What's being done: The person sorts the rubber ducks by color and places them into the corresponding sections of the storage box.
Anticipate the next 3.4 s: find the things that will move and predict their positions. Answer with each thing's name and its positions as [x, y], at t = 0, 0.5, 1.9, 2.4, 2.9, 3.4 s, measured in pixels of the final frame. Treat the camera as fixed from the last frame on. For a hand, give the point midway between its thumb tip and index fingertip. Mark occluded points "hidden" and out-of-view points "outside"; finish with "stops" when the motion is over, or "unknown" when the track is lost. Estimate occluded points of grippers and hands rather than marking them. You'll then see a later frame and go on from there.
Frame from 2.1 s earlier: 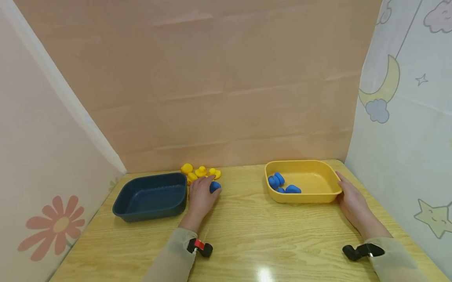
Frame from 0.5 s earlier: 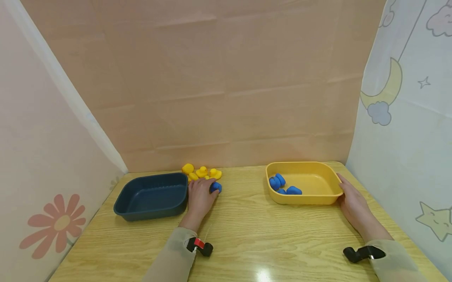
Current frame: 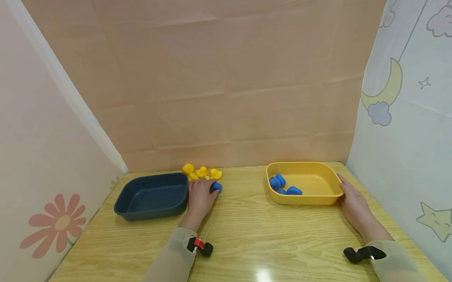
blue rubber duck: [216, 187] [217, 186] [239, 172] [262, 174] [279, 180] [288, 182]
left hand: [220, 188] [221, 187] [244, 174] [266, 175] [284, 181] [293, 183]

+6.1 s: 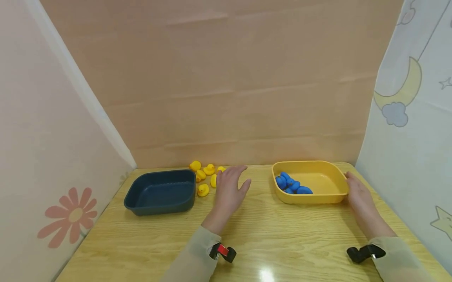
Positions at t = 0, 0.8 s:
left hand: [252, 175] [218, 177]
right hand: [358, 175] [329, 161]

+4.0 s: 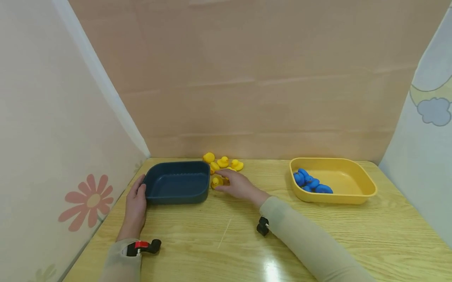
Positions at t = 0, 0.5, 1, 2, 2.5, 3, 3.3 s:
yellow rubber duck: [216, 183] [217, 185] [218, 187] [203, 172] [192, 174] [186, 188] [186, 188]
right hand: [218, 181] [217, 187] [219, 189] [207, 173] [197, 174] [196, 170] [206, 159]

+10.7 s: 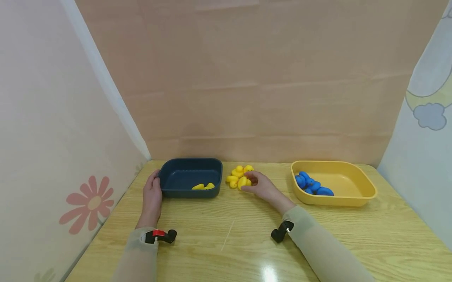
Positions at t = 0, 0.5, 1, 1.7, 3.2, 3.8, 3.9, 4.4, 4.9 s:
yellow rubber duck: [244, 183] [245, 182] [245, 179] [233, 172] [212, 178] stops
right hand: [246, 182] [247, 183] [248, 179] [236, 173] [215, 177] [223, 169] [227, 167] [244, 159] [251, 162]

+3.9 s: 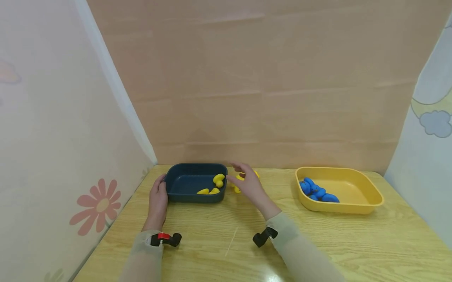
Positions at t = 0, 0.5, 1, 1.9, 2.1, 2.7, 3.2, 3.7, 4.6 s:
yellow rubber duck: [253, 175] [253, 175] [253, 175] [253, 175] [253, 176] [253, 176] [253, 177] [252, 173] [235, 170]
right hand: [232, 171] [248, 164] [256, 167] [255, 174] [256, 174] [256, 174] [256, 174] [254, 170] [236, 170]

